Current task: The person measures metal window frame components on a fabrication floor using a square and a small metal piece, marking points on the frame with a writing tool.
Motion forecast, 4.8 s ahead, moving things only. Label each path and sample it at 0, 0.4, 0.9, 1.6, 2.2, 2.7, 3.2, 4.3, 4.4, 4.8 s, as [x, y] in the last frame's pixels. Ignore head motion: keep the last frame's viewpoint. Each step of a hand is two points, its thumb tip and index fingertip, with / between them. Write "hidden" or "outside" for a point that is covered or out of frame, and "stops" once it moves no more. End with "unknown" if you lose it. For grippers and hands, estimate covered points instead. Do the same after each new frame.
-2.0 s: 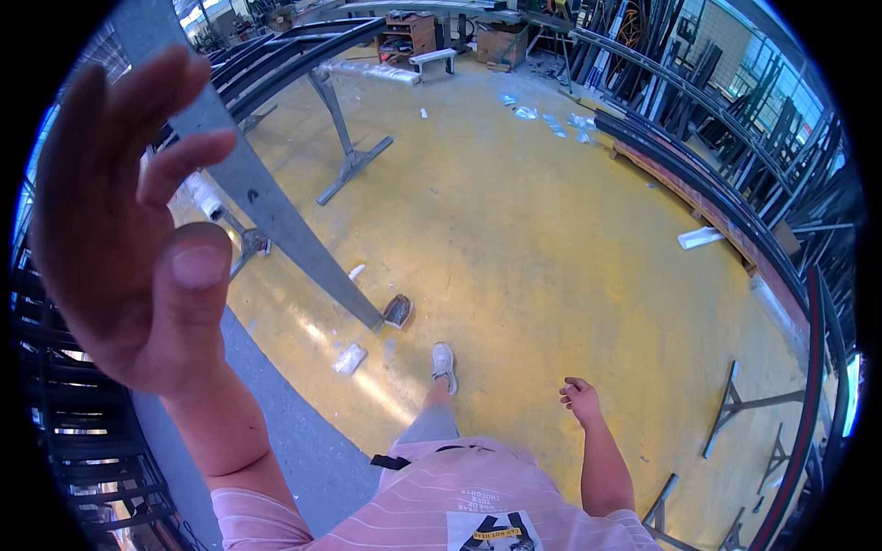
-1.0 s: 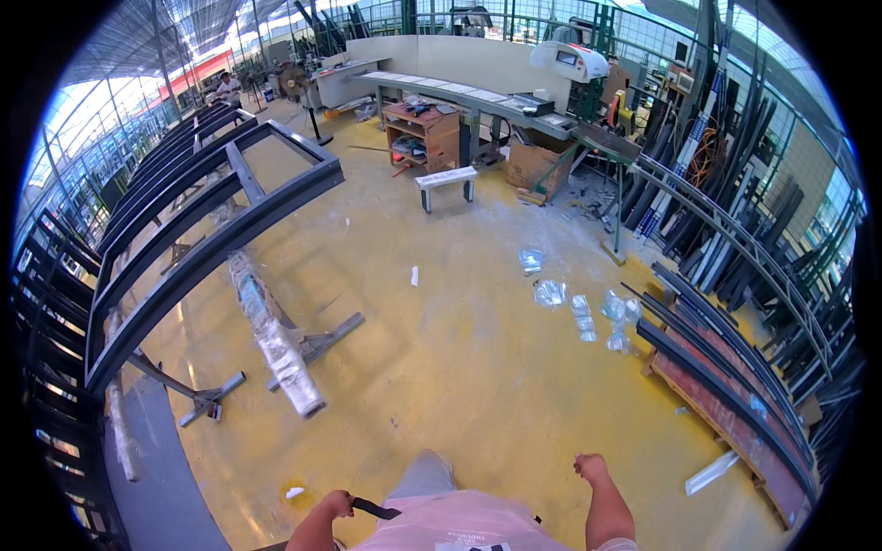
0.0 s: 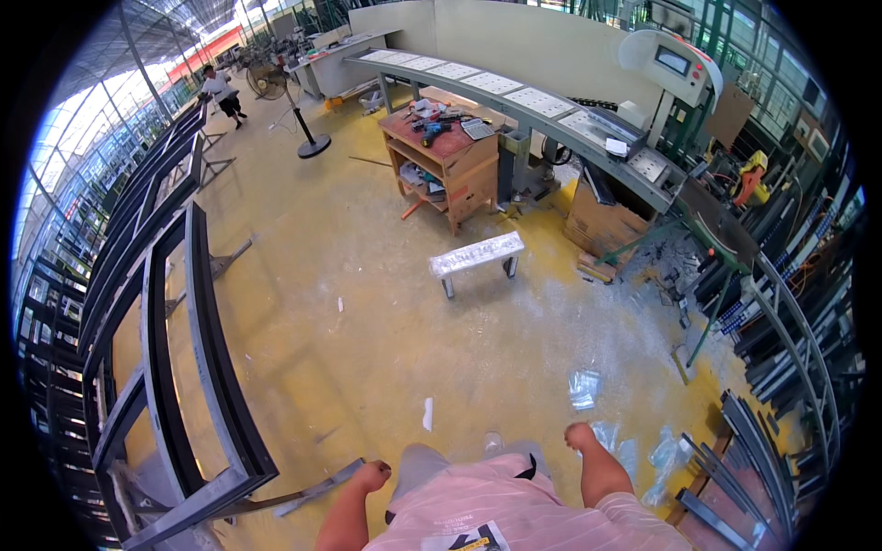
small flat steel ruler: hidden hidden hidden [501, 155] [408, 337] [431, 433] outside hidden hidden hidden
left hand: [385, 470]/[383, 467] [340, 394]/[343, 397] [363, 331]/[359, 344] [471, 295]/[468, 305] [593, 398]/[590, 402] [601, 466]/[599, 464] outside unknown
right hand: [565, 439]/[570, 438] [476, 235]/[474, 239] [494, 157]/[496, 161] [497, 164]/[495, 167] [414, 326]/[415, 325] [440, 421]/[440, 420] outside unknown

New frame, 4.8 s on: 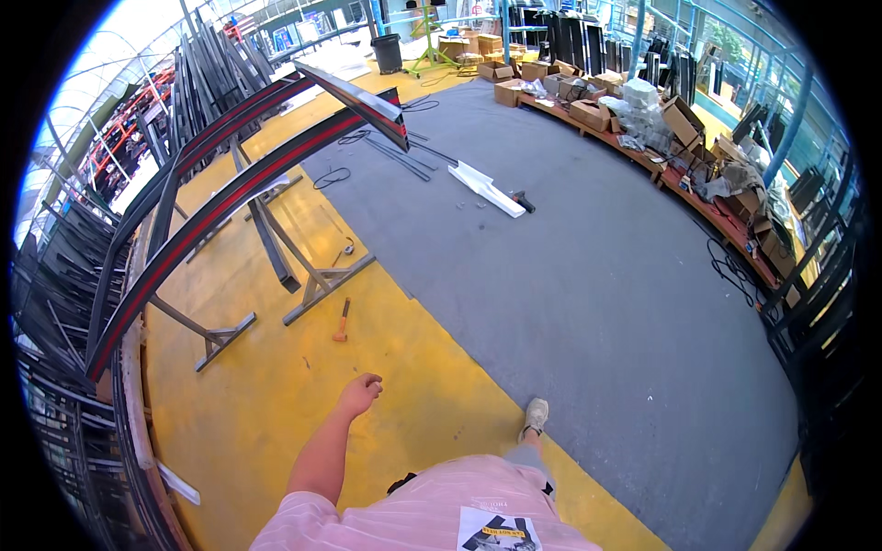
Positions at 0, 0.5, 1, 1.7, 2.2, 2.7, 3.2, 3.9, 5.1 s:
small flat steel ruler: [597, 413] [623, 252] [487, 191] [378, 108] [375, 94] [363, 117] [353, 129] [351, 126] [377, 153]
left hand: [378, 388]/[379, 383] [416, 412]/[415, 416] [321, 199]/[316, 204] [379, 78]/[370, 83] [370, 83]/[366, 83] [353, 74]/[351, 76] [344, 85]/[342, 84] stops
right hand: [564, 524]/[564, 525] [619, 263]/[621, 261] [493, 197]/[492, 191] [382, 114]/[379, 102] [384, 101]/[379, 110] [370, 116]/[369, 118] [359, 130]/[358, 129] [358, 126]/[357, 126] [383, 153]/[381, 151]

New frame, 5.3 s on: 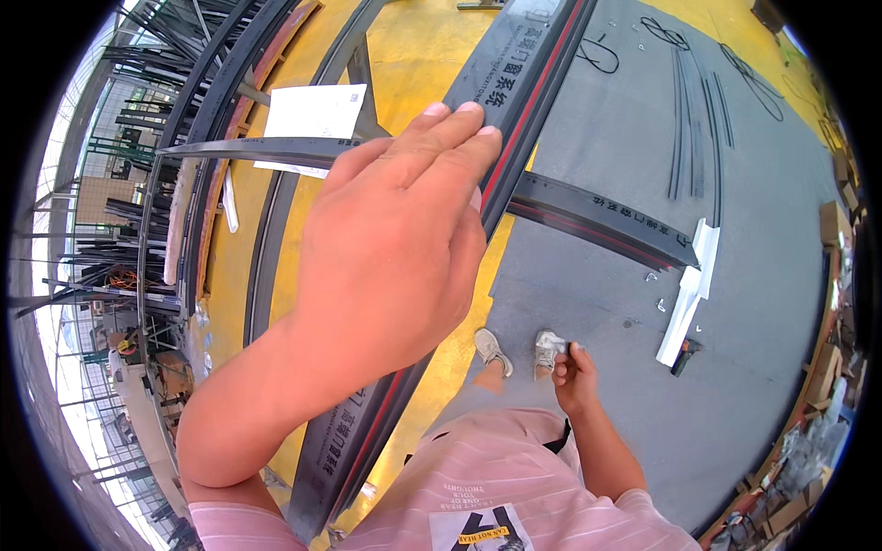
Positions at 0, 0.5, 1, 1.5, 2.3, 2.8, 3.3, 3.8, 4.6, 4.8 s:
small flat steel ruler: [558, 346] [698, 247] [705, 207] [629, 114] [497, 156] [511, 191] [527, 198] [526, 200] [532, 198] [534, 183]
left hand: [452, 193]/[490, 140] [373, 196]/[415, 95] [456, 191]/[452, 112] [502, 241]/[454, 160] [565, 206]/[509, 151] [579, 154]/[518, 156] [593, 150]/[520, 146] [590, 152]/[518, 138] [590, 146]/[521, 137] [569, 159]/[513, 129]
right hand: [579, 344]/[572, 350] [696, 276]/[695, 255] [713, 215]/[709, 212] [641, 116]/[641, 121] [518, 146]/[506, 129] [527, 172]/[508, 157] [542, 167]/[517, 163] [542, 166]/[515, 165] [543, 165]/[517, 164] [547, 158]/[527, 155]

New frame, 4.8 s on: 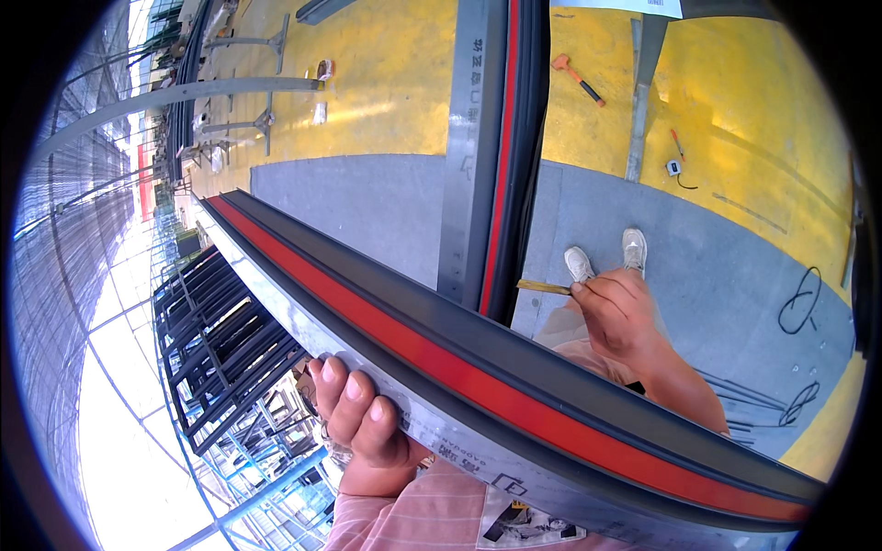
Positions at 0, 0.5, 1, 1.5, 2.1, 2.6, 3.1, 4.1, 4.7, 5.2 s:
small flat steel ruler: [544, 288] [593, 258] [639, 244] [690, 341] [672, 388] [662, 375] [650, 396] [687, 414] [765, 515] hidden
left hand: [434, 401]/[374, 404] [439, 404]/[377, 397] [395, 377]/[396, 370] [370, 343]/[364, 338] [468, 316]/[473, 316] [480, 283]/[485, 271] [479, 285]/[479, 281] [563, 342]/[568, 329] [753, 390]/[754, 382] [804, 438]/[803, 427]
right hand: [585, 299]/[576, 285] [605, 285]/[608, 278] [643, 268]/[643, 263] [681, 351]/[684, 348] [662, 398]/[668, 396] [651, 387]/[659, 385] [639, 404]/[647, 402] [675, 422]/[679, 422] [759, 514]/[758, 515] unknown

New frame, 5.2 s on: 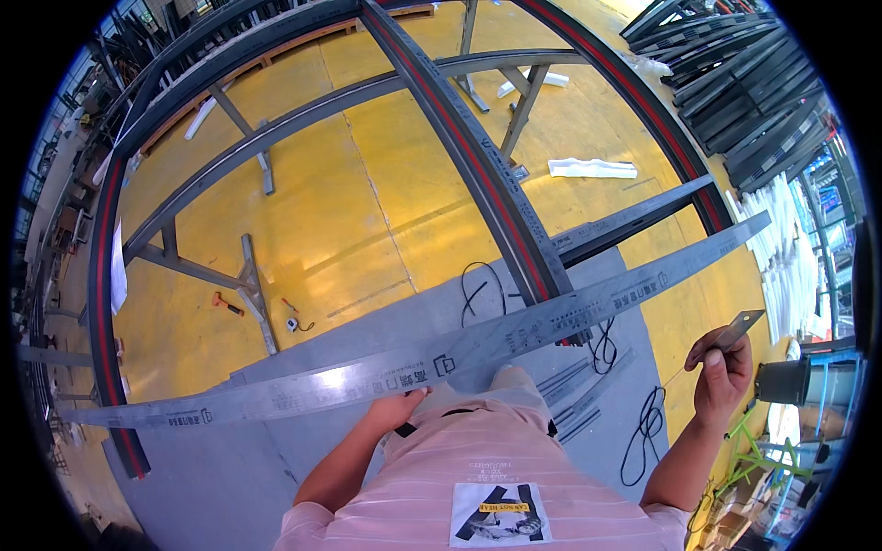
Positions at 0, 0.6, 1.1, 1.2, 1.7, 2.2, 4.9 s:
small flat steel ruler: [736, 331] [609, 257] [580, 301] [579, 305] [575, 309] [574, 309] [596, 218]
left hand: [423, 391]/[425, 386] [477, 385]/[483, 356] [485, 369]/[483, 333] [488, 368]/[486, 333] [489, 364]/[494, 334] [488, 371]/[492, 339] [484, 368]/[484, 342]
right hand: [711, 352]/[715, 350] [639, 253]/[631, 239] [630, 281]/[603, 284] [629, 284]/[603, 287] [628, 287]/[600, 293] [630, 289]/[600, 295] [602, 194]/[598, 208]

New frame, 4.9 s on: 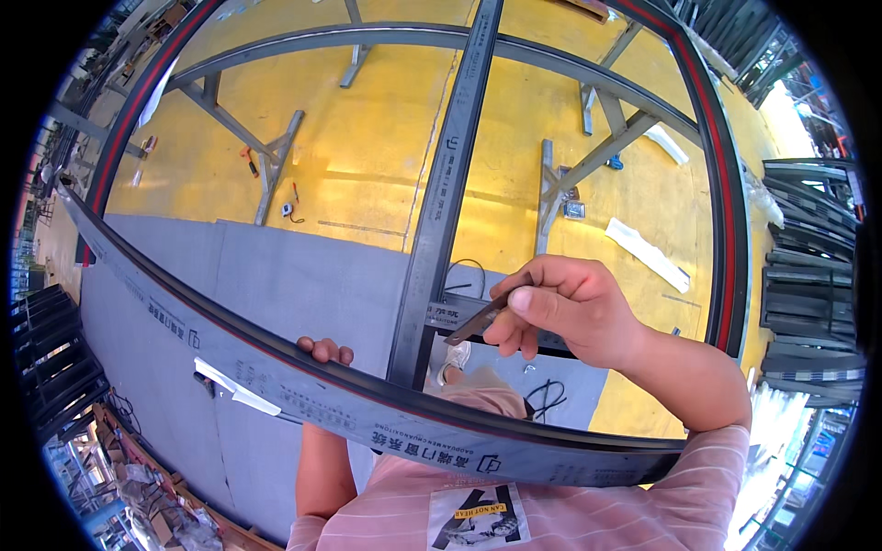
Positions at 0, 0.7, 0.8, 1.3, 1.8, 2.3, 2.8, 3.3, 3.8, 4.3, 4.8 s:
small flat steel ruler: [482, 317] [438, 374] [440, 378] [435, 364] [415, 379] [404, 381] [399, 387] [396, 389] [398, 389] [445, 384] [415, 372]
right hand: [518, 292]/[504, 305] [462, 387]/[438, 345] [464, 402]/[433, 352] [457, 384]/[450, 351] [461, 410]/[435, 375] [475, 412]/[439, 383] [471, 420]/[432, 392] [464, 418]/[428, 392] [461, 418]/[427, 396] [505, 407]/[473, 384] [484, 405]/[438, 376]

